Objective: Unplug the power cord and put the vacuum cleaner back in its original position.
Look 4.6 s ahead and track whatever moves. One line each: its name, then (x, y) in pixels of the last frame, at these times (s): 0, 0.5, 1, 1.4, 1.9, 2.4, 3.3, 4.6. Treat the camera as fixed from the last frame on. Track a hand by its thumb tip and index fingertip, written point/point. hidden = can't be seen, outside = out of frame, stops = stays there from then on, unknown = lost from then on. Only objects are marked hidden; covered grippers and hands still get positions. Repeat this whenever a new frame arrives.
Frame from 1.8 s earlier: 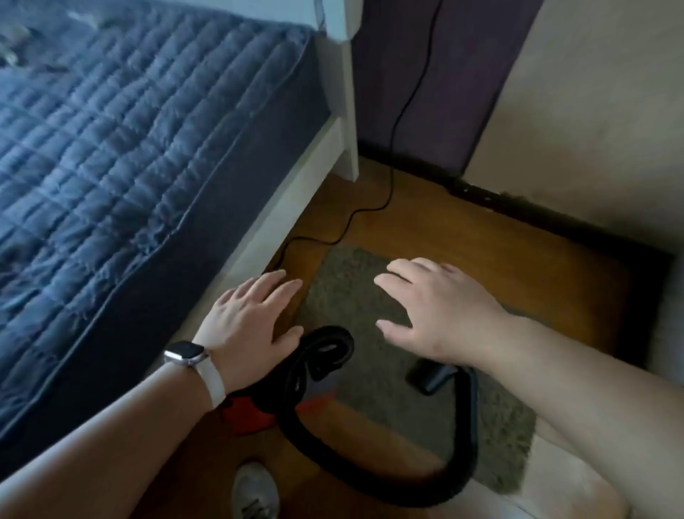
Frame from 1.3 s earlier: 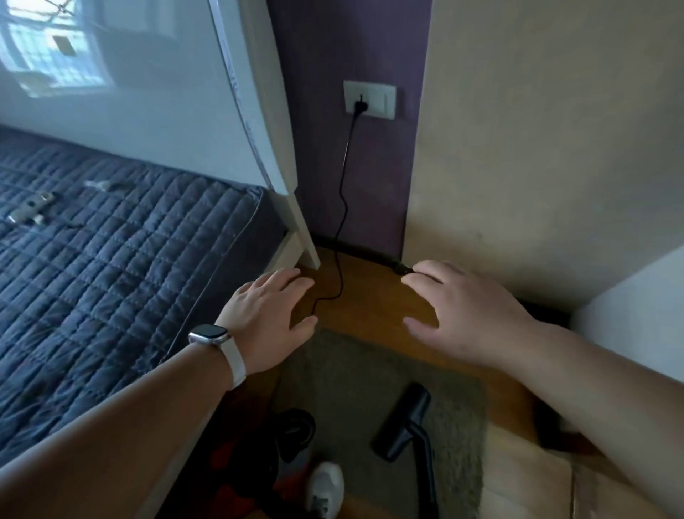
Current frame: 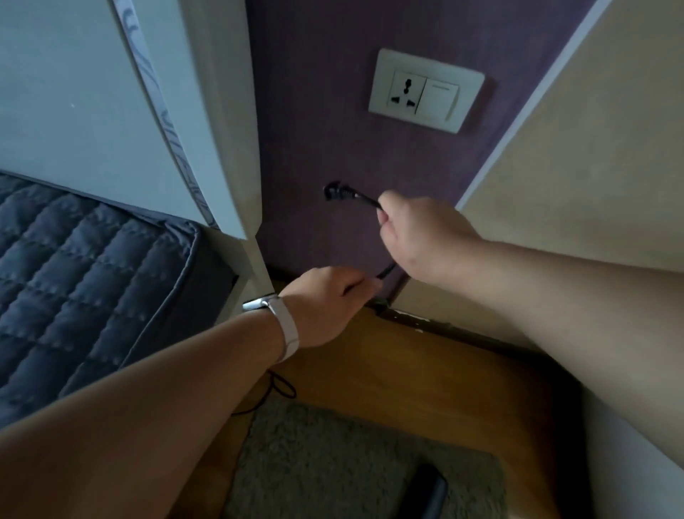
black power cord with plug: (353, 195) (382, 344) outside outside outside outside outside outside
black vacuum hose with floor nozzle: (425, 492) (425, 492) (425, 492) (425, 492) (425, 492) (425, 492) outside outside
left hand: (380, 272)/(358, 306) (356, 488)/(303, 500) outside outside outside outside outside unknown
right hand: (384, 208)/(394, 217) (415, 421)/(414, 429) outside outside outside outside outside unknown

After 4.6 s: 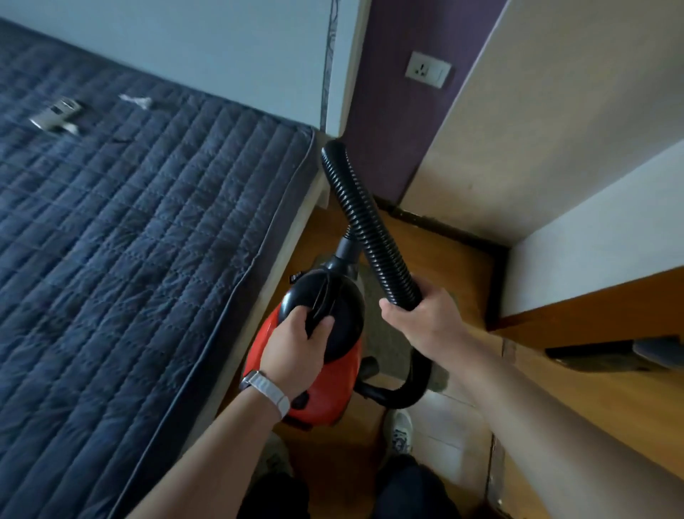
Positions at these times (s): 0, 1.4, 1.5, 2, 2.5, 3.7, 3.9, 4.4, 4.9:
red and black vacuum cleaner: (310, 342) outside hidden hidden hidden hidden hidden hidden hidden

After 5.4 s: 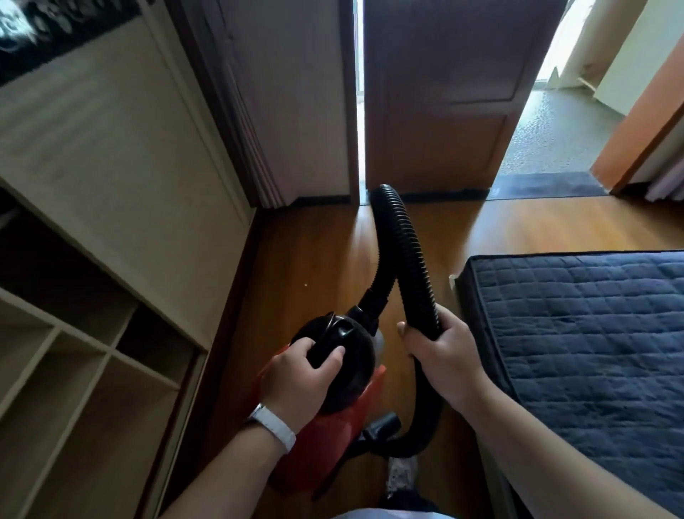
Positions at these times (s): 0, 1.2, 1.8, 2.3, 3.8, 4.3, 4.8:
red and black vacuum cleaner: (321, 396) (400, 112) (460, 75) (511, 60) outside outside outside
black vacuum hose with floor nozzle: (417, 294) (473, 78) (530, 44) (584, 30) outside outside outside
left hand: (340, 345)/(322, 368) (420, 97)/(409, 106) (478, 63)/(467, 68) (531, 49)/(521, 53) outside outside outside
right hand: (399, 327)/(418, 338) (457, 88)/(461, 98) (516, 53)/(518, 51) (568, 32)/(569, 39) outside outside outside

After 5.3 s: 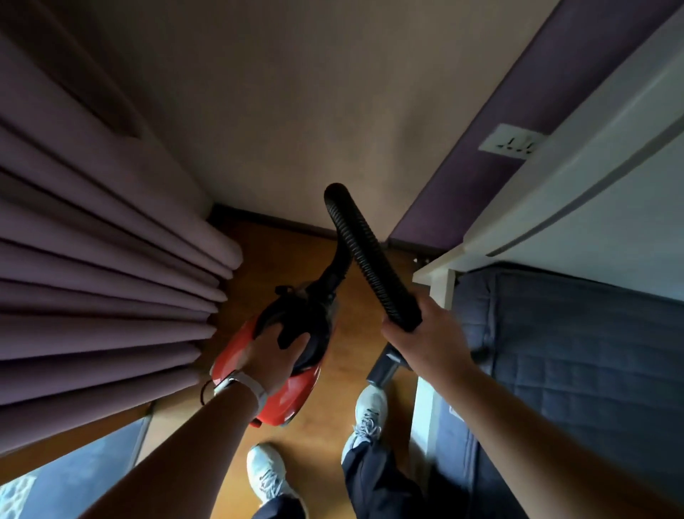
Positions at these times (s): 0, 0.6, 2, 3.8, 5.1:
red and black vacuum cleaner: (276, 355) (295, 339) (289, 340) (285, 330) (284, 331)
black power cord with plug: (205, 392) (205, 392) (255, 383) (262, 402) (278, 393)
black vacuum hose with floor nozzle: (379, 273) (315, 300) (327, 359) stops
left hand: (306, 332)/(290, 319) (307, 321)/(302, 310) (265, 333)/(261, 337) (245, 363)/(242, 356) (236, 344)/(244, 349)
right hand: (381, 318)/(396, 308) (331, 306)/(340, 301) (297, 326)/(289, 318) (300, 310)/(305, 308) (306, 307)/(314, 307)

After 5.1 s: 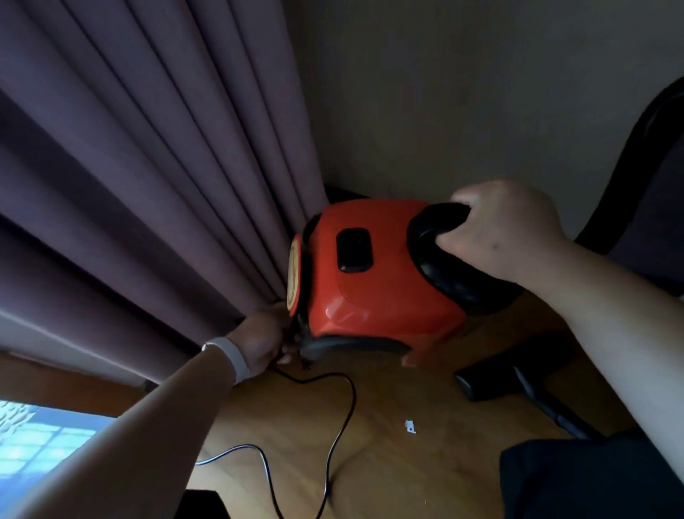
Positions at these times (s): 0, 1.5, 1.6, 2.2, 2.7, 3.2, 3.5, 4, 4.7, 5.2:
red and black vacuum cleaner: (390, 278) (401, 275) (403, 276) (372, 327) (389, 291) (398, 283) (383, 316) (383, 292) (388, 310) (371, 292)
black power cord with plug: (342, 412) (296, 433) (264, 443) (193, 415) (300, 408) (211, 404) (218, 391) (291, 349) (275, 393) (214, 392)
left hand: (292, 314)/(302, 322) (313, 312)/(306, 323) (333, 314)/(326, 324) (289, 305)/(269, 298) (294, 316)/(303, 324) (325, 303)/(315, 313) (290, 286)/(293, 293) (287, 318)/(295, 325) (330, 297)/(319, 298) (262, 271)/(264, 281)
right hand: (451, 229)/(468, 231) (461, 231)/(474, 232) (463, 229)/(474, 231) (413, 268)/(442, 268) (461, 235)/(472, 234) (454, 238)/(460, 241) (432, 261)/(439, 258) (449, 242)/(462, 240) (425, 261)/(444, 261) (440, 240)/(452, 239)

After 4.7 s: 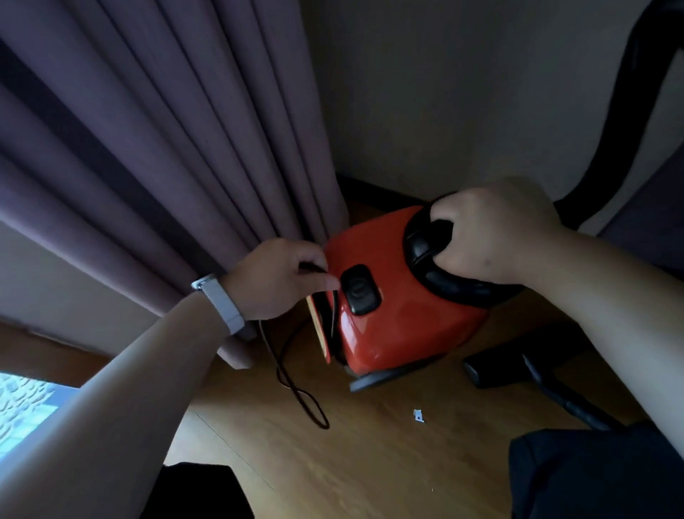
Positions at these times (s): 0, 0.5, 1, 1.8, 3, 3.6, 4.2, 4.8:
red and black vacuum cleaner: (401, 294) (384, 275) (419, 251) (387, 274) (393, 281) (404, 273) (413, 296) (399, 336)
black power cord with plug: (286, 375) (225, 374) (281, 379) (278, 371) (202, 381) (302, 365) (362, 367) (390, 415)
left hand: (342, 281)/(331, 281) (273, 256)/(276, 265) (322, 294)/(314, 292) (273, 243)/(276, 257) (320, 277)/(304, 265) (308, 302)/(320, 296) (343, 348)/(356, 344) (373, 399)/(386, 393)
right hand: (439, 245)/(459, 245) (456, 223)/(469, 221) (485, 202)/(494, 199) (438, 215)/(457, 213) (445, 237)/(457, 239) (467, 221)/(479, 220) (453, 259)/(460, 256) (415, 313)/(423, 311)

